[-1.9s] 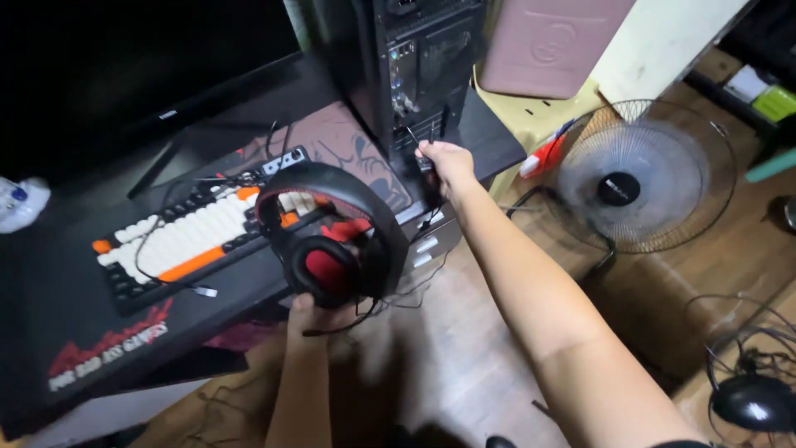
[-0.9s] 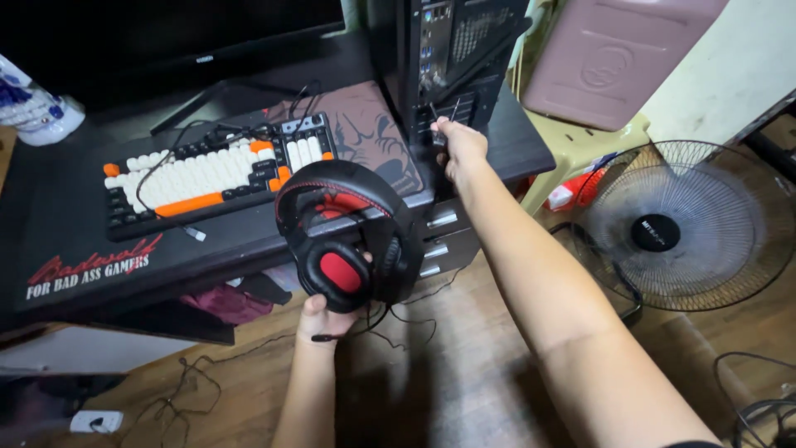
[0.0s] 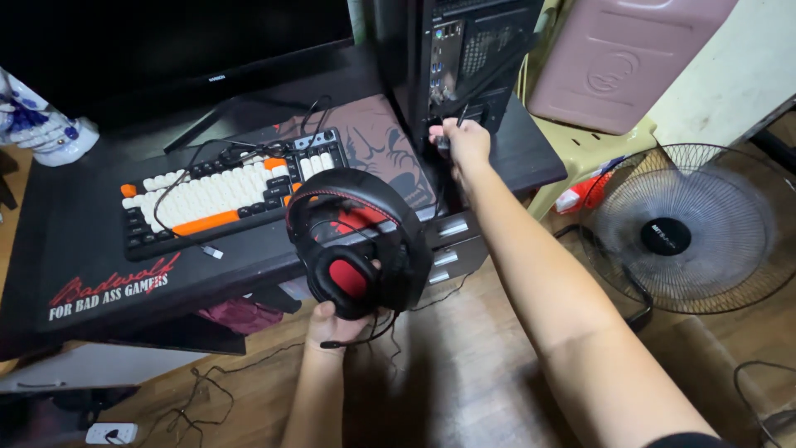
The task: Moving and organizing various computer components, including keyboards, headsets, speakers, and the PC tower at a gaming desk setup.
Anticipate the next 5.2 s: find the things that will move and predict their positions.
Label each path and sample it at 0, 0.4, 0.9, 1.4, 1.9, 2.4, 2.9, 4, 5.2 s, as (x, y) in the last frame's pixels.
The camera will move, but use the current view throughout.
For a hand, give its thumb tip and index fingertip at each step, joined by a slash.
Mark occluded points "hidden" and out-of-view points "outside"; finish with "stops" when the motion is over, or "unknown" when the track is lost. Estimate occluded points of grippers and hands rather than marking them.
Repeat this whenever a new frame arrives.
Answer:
black and red gaming headset: (359, 244) (379, 268) (389, 264) (392, 257) (388, 269) (384, 271) (391, 233) (278, 214) (277, 201)
left hand: (327, 308)/(360, 259) (347, 319)/(386, 292) (354, 318)/(389, 285) (359, 313)/(387, 276) (365, 316)/(383, 288) (355, 321)/(379, 286) (368, 263)/(373, 258) (263, 236)/(271, 260) (274, 207)/(286, 214)
right hand: (449, 121)/(444, 123) (461, 175)/(456, 178) (449, 174)/(450, 183) (450, 163)/(447, 173) (460, 157)/(452, 164) (457, 199)/(470, 186) (409, 247)/(430, 215) (303, 226)/(321, 204) (343, 266)/(355, 250)

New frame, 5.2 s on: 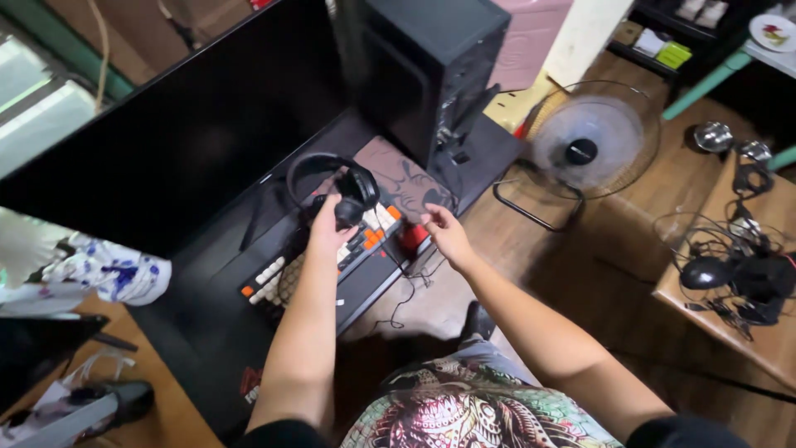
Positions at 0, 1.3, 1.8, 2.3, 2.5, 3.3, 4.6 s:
black and red gaming headset: (333, 190) outside outside outside outside outside outside
left hand: (337, 195)/(341, 201) (675, 22)/outside outside outside outside outside outside
right hand: (424, 222)/(425, 207) outside outside outside outside outside outside

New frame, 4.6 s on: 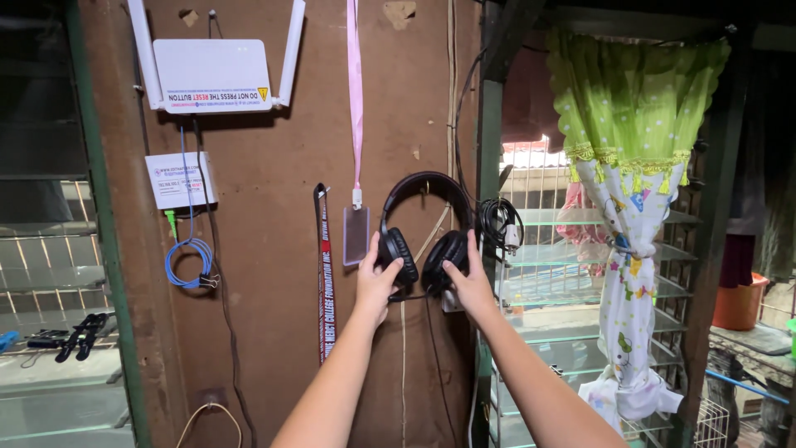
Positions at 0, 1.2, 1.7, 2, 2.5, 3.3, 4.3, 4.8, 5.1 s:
left hand: (401, 262)/(377, 232) outside unknown
right hand: (444, 264)/(471, 230) outside unknown

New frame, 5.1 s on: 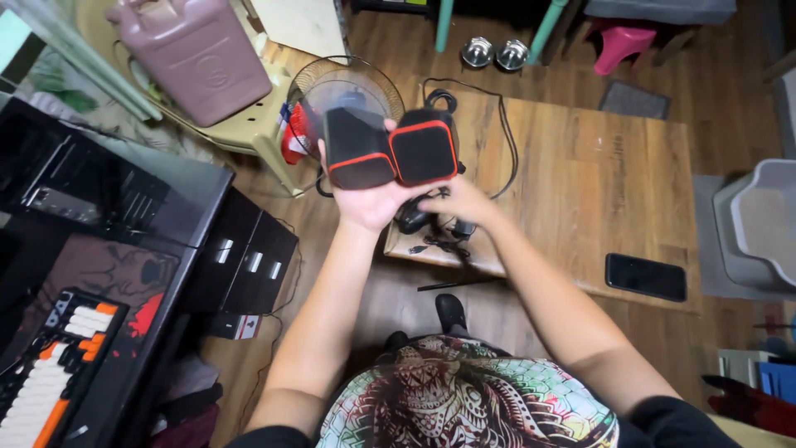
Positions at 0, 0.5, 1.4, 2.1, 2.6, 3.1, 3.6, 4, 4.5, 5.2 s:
small black speaker with red trim: (358, 152) (192, 169) (257, 152) (374, 124) (396, 101) (377, 96) (397, 89) (405, 75) (169, 127) outside
small black speaker with red trim: (423, 148) (257, 111) (307, 123) (411, 141) (422, 144) (388, 119) (398, 110) (411, 108) (283, 71) (71, 335)
left hand: (315, 144)/(382, 121) (181, 158)/(233, 96) (223, 168)/(268, 116) (323, 147)/(376, 125) (333, 146)/(391, 127) (308, 128)/(360, 94) (319, 122)/(365, 88) (326, 117)/(385, 84) (193, 123)/(252, 55) (11, 432)/(30, 345)
right hand: (421, 211)/(418, 180) (466, 176)/(462, 160) (590, 185)/(584, 180) (452, 215)/(446, 212) (469, 214)/(471, 209) (643, 235)/(639, 236) (633, 267)/(638, 255) (495, 236)/(505, 212) (396, 225)/(398, 209) (507, 128)/(508, 136)

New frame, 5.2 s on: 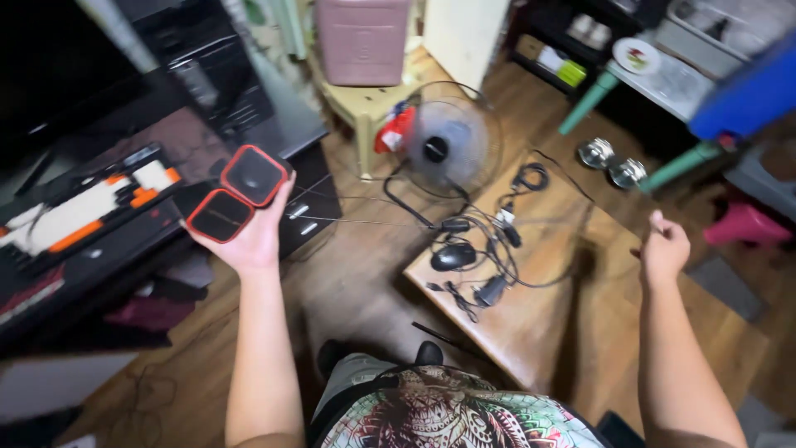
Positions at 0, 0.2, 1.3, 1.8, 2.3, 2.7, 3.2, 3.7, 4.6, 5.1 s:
small black speaker with red trim: (215, 213) (184, 235) (151, 278) (15, 284) outside outside (13, 169) (30, 158) (47, 139) (35, 141)
small black speaker with red trim: (255, 174) (186, 213) (107, 238) outside outside outside outside outside outside outside
left hand: (182, 220)/(222, 164) (153, 245)/(188, 204) (147, 273)/(167, 265) outside/(28, 268) outside outside (5, 160)/(27, 172) (22, 156)/(45, 162) (59, 137)/(36, 138) (43, 146)/(29, 142)
right hand: (650, 214)/(645, 222) (524, 158)/(522, 157) (237, 224)/(227, 227) (167, 170)/(144, 198) (105, 140)/(85, 160) (55, 98)/(40, 122) (78, 130)/(91, 133) (84, 128)/(102, 122) (165, 145)/(170, 131) (162, 143)/(166, 131)

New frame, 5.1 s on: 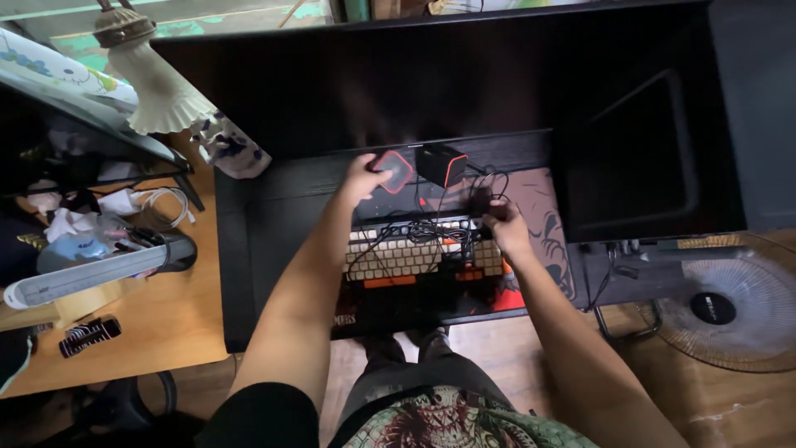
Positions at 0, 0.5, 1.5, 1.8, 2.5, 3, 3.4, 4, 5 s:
small black speaker with red trim: (391, 171) (379, 164) (386, 182) (399, 179) (401, 162) (399, 162) (378, 187) stops
small black speaker with red trim: (442, 164) (442, 164) (442, 164) (442, 164) (443, 160) (445, 162) (425, 194) stops
left hand: (391, 174)/(376, 158) (376, 166)/(373, 156) (388, 181)/(378, 160) (400, 185)/(399, 161) (401, 178)/(391, 139) (398, 180)/(389, 137) (399, 240)/(394, 216) (391, 243)/(394, 226) (300, 229)/(296, 220)
right hand: (485, 217)/(491, 204) (488, 214)/(490, 204) (470, 218)/(475, 202) (467, 222)/(477, 204) (442, 170)/(467, 150) (442, 169)/(466, 141) (480, 230)/(501, 208) (432, 294)/(430, 265) (372, 247)/(373, 243)

